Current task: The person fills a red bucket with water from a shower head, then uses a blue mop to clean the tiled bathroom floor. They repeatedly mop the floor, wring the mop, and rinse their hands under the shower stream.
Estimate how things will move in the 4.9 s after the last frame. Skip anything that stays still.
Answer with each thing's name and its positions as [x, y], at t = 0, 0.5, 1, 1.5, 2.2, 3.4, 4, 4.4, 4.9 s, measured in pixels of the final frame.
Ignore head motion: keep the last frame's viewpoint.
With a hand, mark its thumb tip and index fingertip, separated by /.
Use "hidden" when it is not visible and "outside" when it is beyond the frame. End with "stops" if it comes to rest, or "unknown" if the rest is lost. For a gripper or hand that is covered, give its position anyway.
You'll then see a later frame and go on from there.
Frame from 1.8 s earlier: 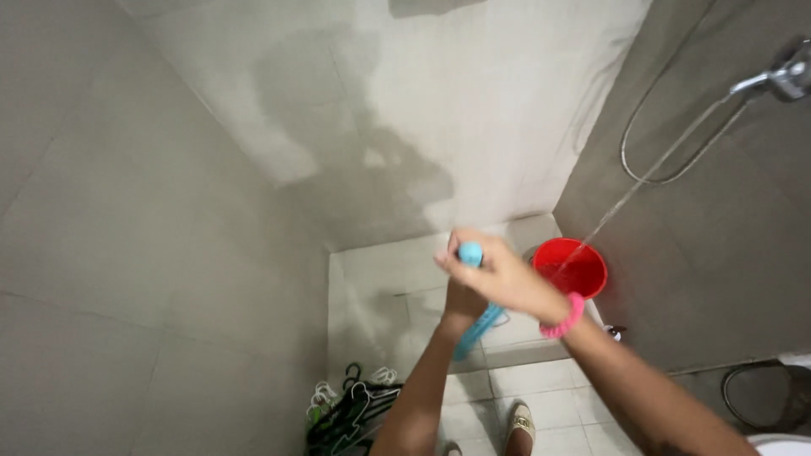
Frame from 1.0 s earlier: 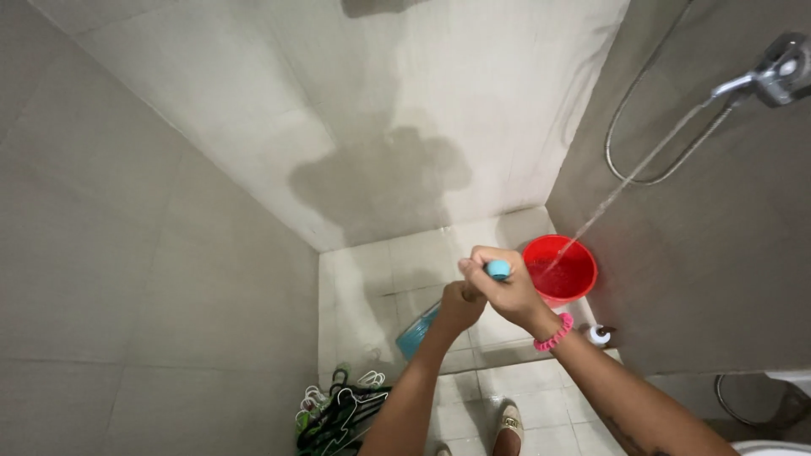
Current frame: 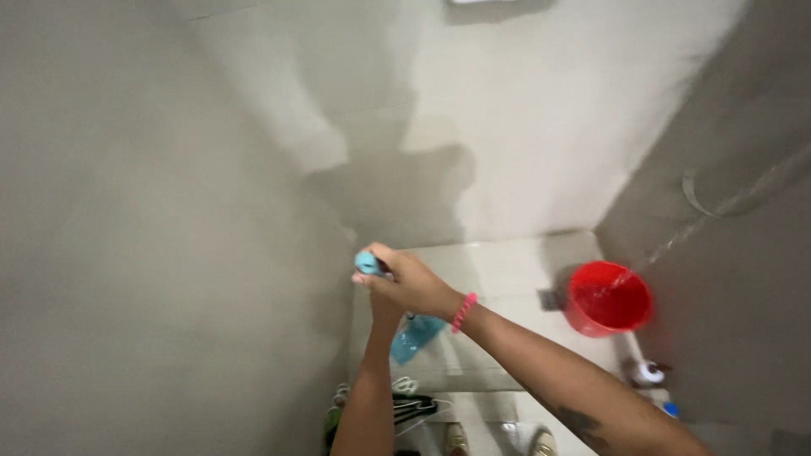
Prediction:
blue flat mop: [399, 317] [345, 275] [454, 233] [494, 179] [487, 161] [523, 158] stops
left hand: [409, 275]/[394, 263] [355, 239]/[334, 232] [476, 205]/[482, 213] [495, 128]/[493, 127] [505, 133]/[472, 114] [674, 198]/[662, 165] [809, 137]/outside [766, 163]/[782, 131] [699, 194]/[700, 168]
right hand: [356, 277]/[372, 276] [275, 223]/[286, 211] [446, 175]/[461, 177] [498, 103]/[509, 89] [638, 191]/[654, 174] outside outside outside outside

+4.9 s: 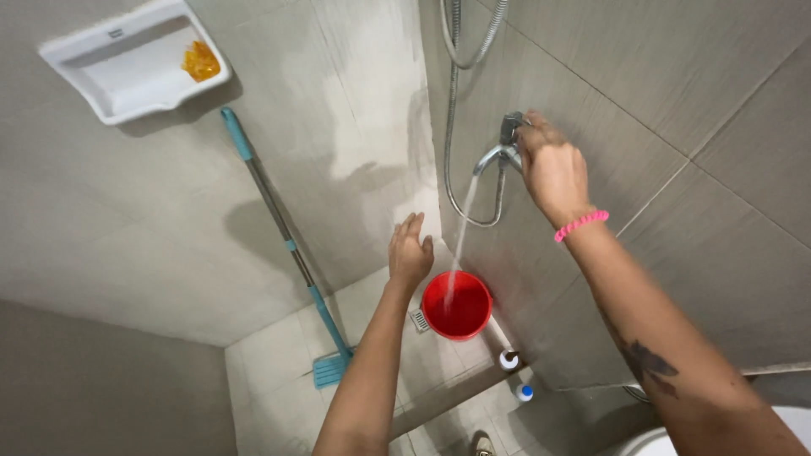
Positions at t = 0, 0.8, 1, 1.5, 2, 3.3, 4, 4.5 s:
chrome faucet lever: [514, 125] [525, 120] [532, 122] hidden hidden [517, 157] stops
left hand: [428, 237]/[420, 214] [476, 213]/[467, 177] [484, 202]/[478, 160] [526, 140]/[537, 100] [516, 141]/[530, 103] [462, 285]/[457, 243] [468, 263]/[459, 226] [446, 294]/[431, 263]
right hand: [523, 142]/[522, 133] [520, 167]/[532, 123] [531, 155]/[546, 107] [546, 145]/[548, 110] [544, 146]/[542, 111] [479, 285]/[501, 248] [480, 255]/[497, 220] [471, 285]/[481, 254]

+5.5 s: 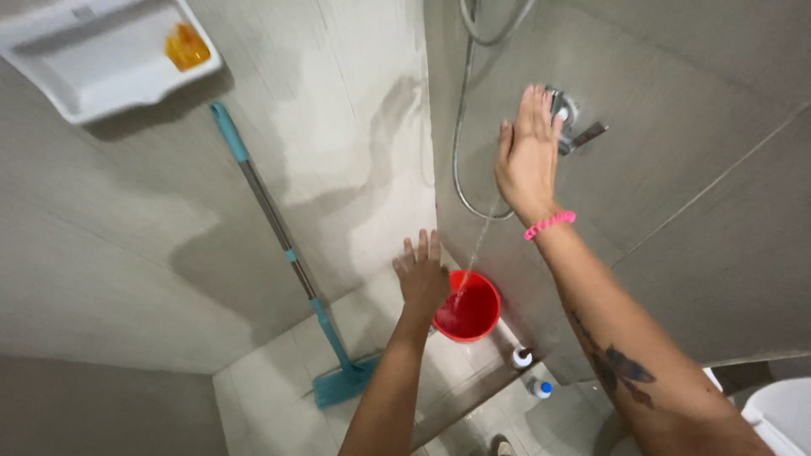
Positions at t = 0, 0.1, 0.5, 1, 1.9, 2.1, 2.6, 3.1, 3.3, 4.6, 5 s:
red bucket: [465, 307] [465, 307] [465, 307] [465, 307] [475, 419] outside outside outside outside outside outside
chrome faucet lever: [553, 101] [549, 102] [539, 85] hidden hidden hidden hidden hidden hidden hidden hidden
left hand: [444, 270]/[432, 232] [437, 283]/[425, 247] [429, 343]/[419, 319] [452, 367]/[453, 345] [451, 439]/[449, 440] outside outside outside outside outside outside
right hand: [505, 125]/[532, 90] [502, 123]/[527, 87] [469, 310]/[475, 273] [487, 357]/[475, 341] [483, 443]/[481, 444] outside outside outside outside outside outside

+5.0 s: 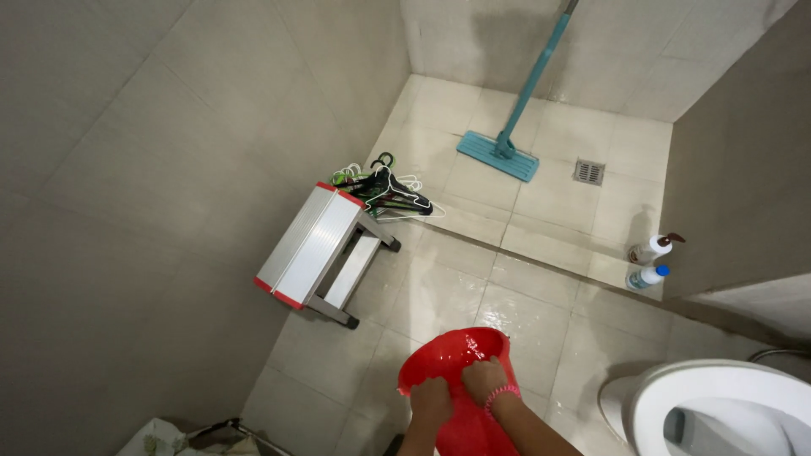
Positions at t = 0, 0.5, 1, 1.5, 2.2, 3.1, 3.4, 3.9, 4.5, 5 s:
red bucket: [461, 386] [457, 373] [441, 388] [424, 366] [497, 414] outside outside outside outside outside
left hand: [446, 395]/[443, 395] [436, 379]/[431, 373] [421, 392]/[415, 388] [437, 378]/[435, 377] [497, 393]/[490, 390] outside outside outside outside outside
right hand: [471, 380]/[475, 385] [457, 353]/[461, 357] [434, 361]/[438, 362] [451, 367]/[436, 346] [508, 387]/[491, 346] outside outside outside outside outside

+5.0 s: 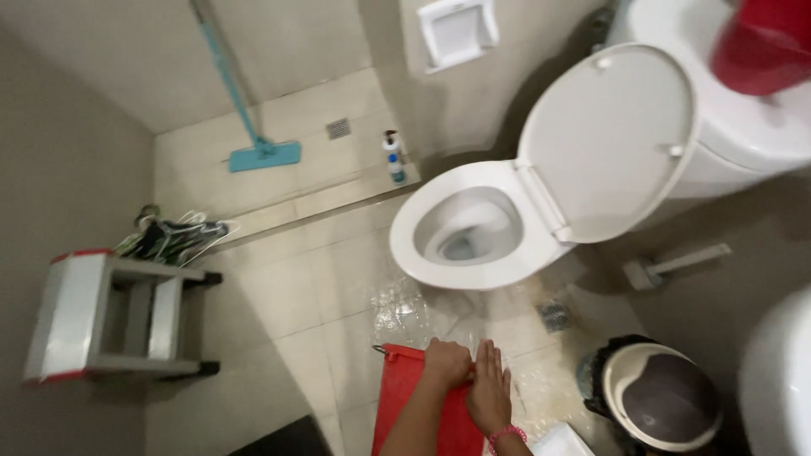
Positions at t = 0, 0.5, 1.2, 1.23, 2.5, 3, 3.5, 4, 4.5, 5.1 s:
red bucket: [428, 405] [354, 423] [299, 341] [295, 334] [332, 102] [353, 95] [368, 88] stops
left hand: [469, 376]/[459, 368] [386, 386]/[373, 377] [331, 321]/[323, 314] [328, 316]/[321, 308] [313, 92]/[300, 74] [324, 102]/[314, 86] outside outside outside outside
right hand: [480, 385]/[485, 341] [394, 388]/[391, 350] [338, 320]/[330, 297] [335, 314]/[326, 290] [328, 117]/[326, 119] [347, 115]/[348, 111] outside outside outside outside

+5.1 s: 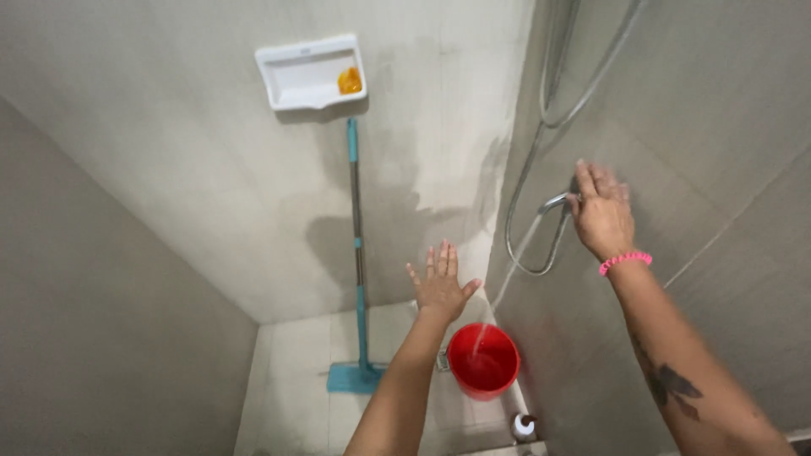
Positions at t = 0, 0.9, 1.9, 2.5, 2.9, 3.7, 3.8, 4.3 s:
blue flat mop: [357, 243] [357, 243] [436, 245] [395, 233] [389, 284] [529, 451] outside outside
chrome faucet lever: [583, 185] hidden hidden hidden [628, 176] stops
left hand: [480, 280]/[451, 246] [370, 237]/[344, 215] [380, 255]/[366, 230] [404, 211]/[397, 204] [406, 262]/[401, 271] outside outside outside
right hand: [566, 199]/[580, 165] [370, 229]/[383, 202] [445, 191]/[487, 193] [383, 180]/[388, 177] [397, 205]/[402, 220] [655, 400]/[666, 443] outside outside

